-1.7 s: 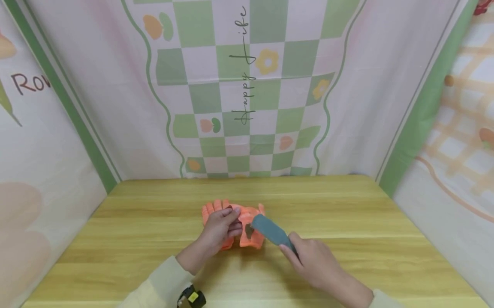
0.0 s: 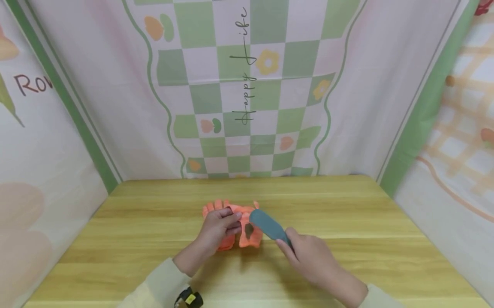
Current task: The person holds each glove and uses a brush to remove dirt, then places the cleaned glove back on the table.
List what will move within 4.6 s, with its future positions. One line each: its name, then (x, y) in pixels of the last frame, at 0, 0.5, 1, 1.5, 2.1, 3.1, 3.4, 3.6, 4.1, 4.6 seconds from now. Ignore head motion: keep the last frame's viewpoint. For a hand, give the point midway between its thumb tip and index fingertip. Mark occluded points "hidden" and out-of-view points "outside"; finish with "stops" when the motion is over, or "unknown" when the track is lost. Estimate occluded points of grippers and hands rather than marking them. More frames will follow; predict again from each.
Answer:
teal brush: (272, 228) (268, 233) (283, 229) (265, 231) (270, 234) (265, 231) (267, 232) (270, 233) (288, 227) (264, 232)
right hand: (292, 245) (288, 247) (302, 243) (286, 246) (290, 248) (286, 247) (287, 247) (291, 248) (307, 243) (284, 247)

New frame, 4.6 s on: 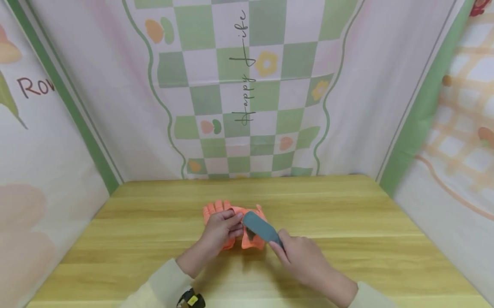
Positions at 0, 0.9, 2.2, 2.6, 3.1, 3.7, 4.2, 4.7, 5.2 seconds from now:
orange glove: (242, 213) (249, 218) (248, 216) (250, 218) (251, 218) (249, 216) (249, 218) (247, 211) (249, 216)
teal brush: (265, 231) (273, 233) (272, 231) (277, 230) (278, 225) (272, 230) (290, 224) (268, 231) (272, 231)
left hand: (248, 218) (249, 218) (251, 217) (250, 217) (251, 216) (253, 217) (246, 215) (259, 213) (253, 215)
right hand: (285, 246) (293, 248) (291, 246) (298, 245) (298, 242) (292, 245) (308, 240) (289, 246) (293, 247)

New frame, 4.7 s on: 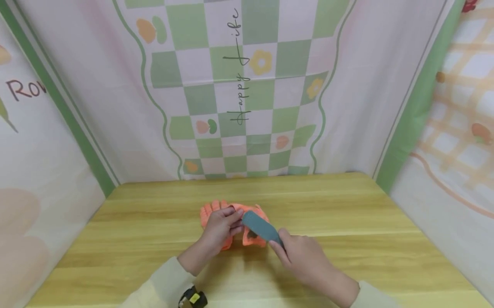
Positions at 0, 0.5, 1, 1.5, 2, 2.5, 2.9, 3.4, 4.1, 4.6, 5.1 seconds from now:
teal brush: (265, 230) (269, 230) (287, 224) (265, 228) (267, 231) (288, 227) (275, 223) (263, 229) (281, 233) (275, 222) (266, 219)
brown dirt clump: (252, 234) (254, 235) (256, 236) (259, 237) (266, 243) (274, 249) stops
left hand: (255, 212) (249, 215) (244, 214) (252, 213) (248, 212) (240, 210) (246, 212) (251, 212) (244, 210) (248, 212) (249, 215)
right hand: (286, 245) (290, 245) (305, 238) (287, 244) (288, 246) (307, 242) (295, 240) (283, 245) (300, 247) (295, 238) (287, 237)

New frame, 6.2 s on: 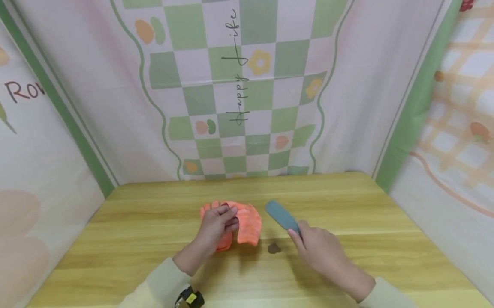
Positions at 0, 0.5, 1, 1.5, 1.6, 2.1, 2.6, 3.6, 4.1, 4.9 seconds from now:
teal brush: (286, 221) (265, 223) (267, 225) (284, 224) (284, 221) (266, 220) (264, 226) (264, 221) (265, 225) (283, 219)
right hand: (304, 236) (286, 240) (287, 241) (303, 239) (302, 236) (287, 240) (284, 244) (285, 238) (285, 241) (301, 234)

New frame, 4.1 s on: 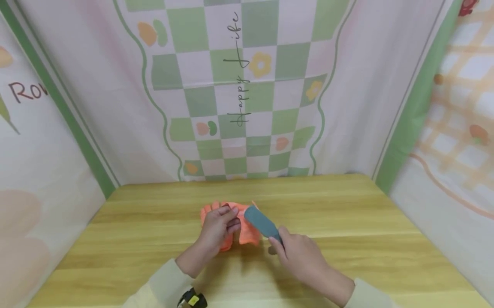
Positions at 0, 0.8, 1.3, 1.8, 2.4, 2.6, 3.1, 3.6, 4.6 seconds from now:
teal brush: (265, 226) (283, 220) (265, 218) (265, 224) (284, 225) (284, 216) (261, 228) (268, 228) (264, 225)
right hand: (285, 242) (300, 235) (286, 237) (285, 242) (301, 239) (301, 233) (279, 245) (288, 245) (284, 242)

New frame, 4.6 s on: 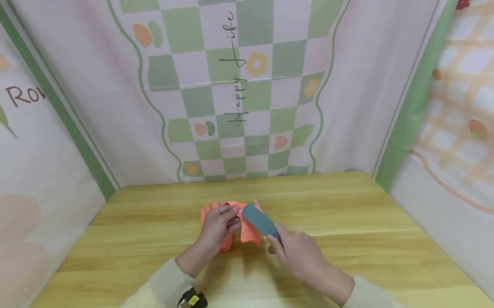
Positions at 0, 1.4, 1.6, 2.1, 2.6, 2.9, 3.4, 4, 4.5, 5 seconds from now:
orange glove: (243, 218) (245, 217) (247, 218) (255, 223) (257, 227) (258, 229) (257, 227) (258, 222) (261, 225) (260, 221)
teal brush: (263, 224) (281, 214) (276, 211) (264, 204) (261, 204) (261, 206) (261, 205) (261, 208) (264, 205) (270, 195)
left hand: (246, 212) (245, 210) (246, 213) (259, 216) (264, 219) (265, 220) (266, 221) (268, 221) (263, 222) (264, 232)
right hand: (283, 240) (298, 229) (292, 227) (280, 220) (274, 219) (271, 220) (269, 222) (270, 225) (277, 223) (279, 214)

